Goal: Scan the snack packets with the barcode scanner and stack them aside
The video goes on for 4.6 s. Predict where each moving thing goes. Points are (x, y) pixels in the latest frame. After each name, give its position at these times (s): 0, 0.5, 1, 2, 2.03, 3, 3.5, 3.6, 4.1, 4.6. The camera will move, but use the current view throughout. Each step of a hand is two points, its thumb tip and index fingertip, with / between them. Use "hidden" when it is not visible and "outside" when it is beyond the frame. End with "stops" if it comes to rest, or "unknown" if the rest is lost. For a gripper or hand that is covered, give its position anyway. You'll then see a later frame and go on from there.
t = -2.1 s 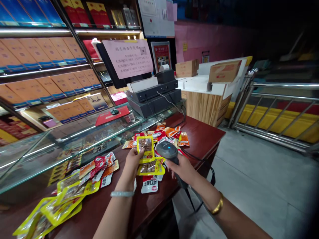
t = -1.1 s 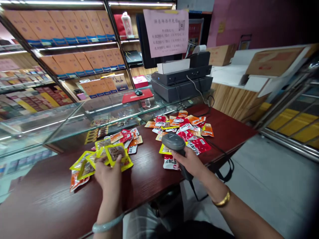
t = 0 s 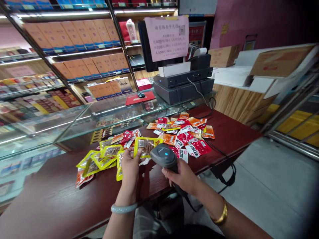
gray barcode scanner: (164, 157) (148, 161) (183, 143) (171, 155) (170, 155) (167, 158) (190, 150) stops
yellow snack packet: (147, 146) (135, 153) (121, 150) stops
red and white snack packet: (171, 161) (171, 161) (171, 161) (151, 151) (150, 151) (127, 165) (113, 174) stops
red and white snack packet: (179, 154) (179, 154) (179, 154) (179, 154) (179, 154) (179, 154) (180, 152) (180, 152) (181, 150) (167, 146)
left hand: (143, 147)/(134, 150) (134, 156)/(127, 157) (131, 154)/(125, 148) (153, 153)/(147, 150) (153, 154)/(147, 151) unknown
right hand: (159, 171)/(165, 171) (143, 177)/(150, 176) (174, 152)/(180, 156) (166, 166)/(173, 170) (164, 167)/(172, 170) (164, 170)/(168, 169) (184, 158)/(189, 161) (184, 158)/(189, 161) (183, 155)/(188, 161) (183, 158)/(187, 161)

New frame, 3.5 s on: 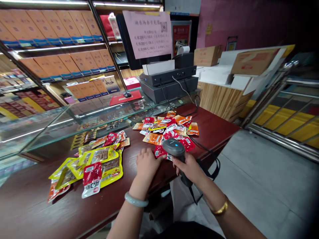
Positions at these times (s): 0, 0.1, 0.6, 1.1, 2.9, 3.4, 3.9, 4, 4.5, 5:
gray barcode scanner: (174, 149) (174, 149) (175, 148) (173, 149) (168, 149) (164, 151) (158, 154) (154, 155) (141, 166) (144, 163)
red and white snack packet: (162, 153) (163, 152) (165, 150) (151, 147) (92, 161) stops
orange snack packet: (153, 139) (153, 139) (153, 139) hidden (154, 138) (146, 148) (143, 150) (141, 151) (120, 170) (83, 185)
left hand: (161, 154)/(153, 155) (162, 155)/(155, 154) (164, 154)/(161, 144) (150, 147)/(148, 147) (165, 147)/(167, 141) (151, 153)/(139, 152) (146, 156)/(139, 152) (143, 156)/(137, 155) (123, 171)/(115, 171) (87, 185)/(71, 181)
right hand: (167, 158)/(173, 160) (168, 158)/(173, 161) (167, 155)/(173, 160) (166, 158)/(172, 161) (161, 158)/(168, 161) (157, 160)/(164, 161) (151, 166)/(158, 169) (147, 169)/(155, 173) (136, 180)/(143, 179) (139, 178)/(146, 175)

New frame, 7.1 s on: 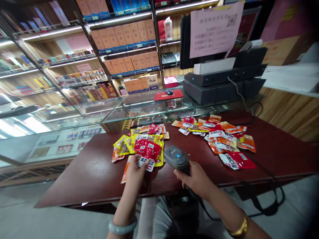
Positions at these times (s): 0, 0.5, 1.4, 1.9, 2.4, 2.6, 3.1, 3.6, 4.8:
gray barcode scanner: (176, 159) (159, 160) (214, 160) (271, 171) (229, 162) (207, 158) (194, 160) (214, 161) (228, 157)
red and white snack packet: (150, 155) (151, 158) (153, 164) stops
red and white snack packet: (237, 161) (237, 161) (237, 161) (238, 155) (205, 149) (189, 150) (145, 142) (143, 153) (143, 153)
red and white snack packet: hidden hidden hidden hidden hidden hidden hidden (221, 133) (195, 132)
right hand: (172, 171)/(178, 172) (153, 174)/(162, 175) (208, 171)/(206, 166) (260, 175)/(263, 183) (221, 173)/(228, 180) (200, 171)/(204, 174) (189, 172)/(194, 175) (207, 171)/(205, 168) (220, 168)/(227, 175)

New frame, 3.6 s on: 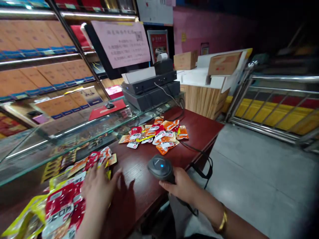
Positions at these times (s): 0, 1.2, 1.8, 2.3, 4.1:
gray barcode scanner: (161, 169) (167, 160) (136, 185) (141, 182) (156, 171)
red and white snack packet: (160, 137) (130, 151) (101, 184) hidden hidden
left hand: (114, 168)/(108, 163) (131, 155)/(129, 164) (101, 193)/(98, 199) unknown
right hand: (156, 185)/(156, 180) (162, 177)/(170, 179) (129, 212)/(140, 206) (134, 205)/(145, 200) (153, 189)/(160, 187)

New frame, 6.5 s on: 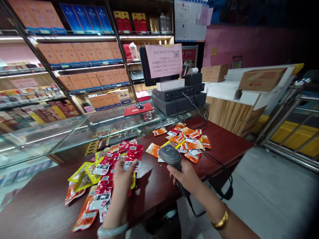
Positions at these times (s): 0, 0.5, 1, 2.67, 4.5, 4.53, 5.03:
gray barcode scanner: (170, 157) (177, 155) (179, 156) (169, 155) (184, 145) (186, 145) (193, 151)
red and white snack packet: (133, 157) (122, 177) (122, 177) hidden hidden hidden hidden
orange snack packet: (154, 150) (158, 150) (163, 151) (124, 154) hidden hidden (127, 155)
red and white snack packet: hidden hidden (160, 168) (160, 168) (131, 155) (128, 169) (128, 169)
left hand: (135, 158)/(127, 162) (160, 157)/(153, 147) (160, 157)/(161, 150) (128, 158)/(117, 156) (135, 154)/(126, 147) (135, 154)/(126, 147) (171, 154)/(162, 148)
right hand: (165, 166)/(171, 171) (170, 162)/(178, 167) (172, 164)/(179, 168) (164, 165)/(170, 169) (179, 151)/(184, 156) (181, 151)/(185, 156) (188, 157)/(192, 162)

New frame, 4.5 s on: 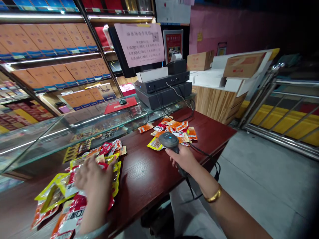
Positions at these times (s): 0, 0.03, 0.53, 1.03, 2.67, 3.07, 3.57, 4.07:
gray barcode scanner: (169, 141) (171, 142) (178, 147) (170, 150) (172, 151) (177, 150) (155, 152) hidden
red and white snack packet: (97, 167) (92, 187) stops
small yellow snack packet: (156, 143) (156, 143) (158, 148) (146, 143) (96, 151) stops
orange snack packet: hidden hidden (158, 138) (158, 138) (160, 142) (160, 135) (141, 143) (95, 167)
left hand: (117, 157)/(106, 151) (117, 157)/(106, 151) (158, 151)/(149, 146) (146, 145)/(143, 146) (160, 148)/(159, 148) (163, 142)/(159, 141) (150, 151)/(143, 149) (113, 150)/(115, 155)
right hand: (163, 150)/(169, 153) (165, 149)/(170, 153) (172, 154)/(178, 158) (165, 158)/(170, 159) (166, 162)/(174, 164) (171, 159)/(178, 162) (150, 164)/(155, 166) unknown

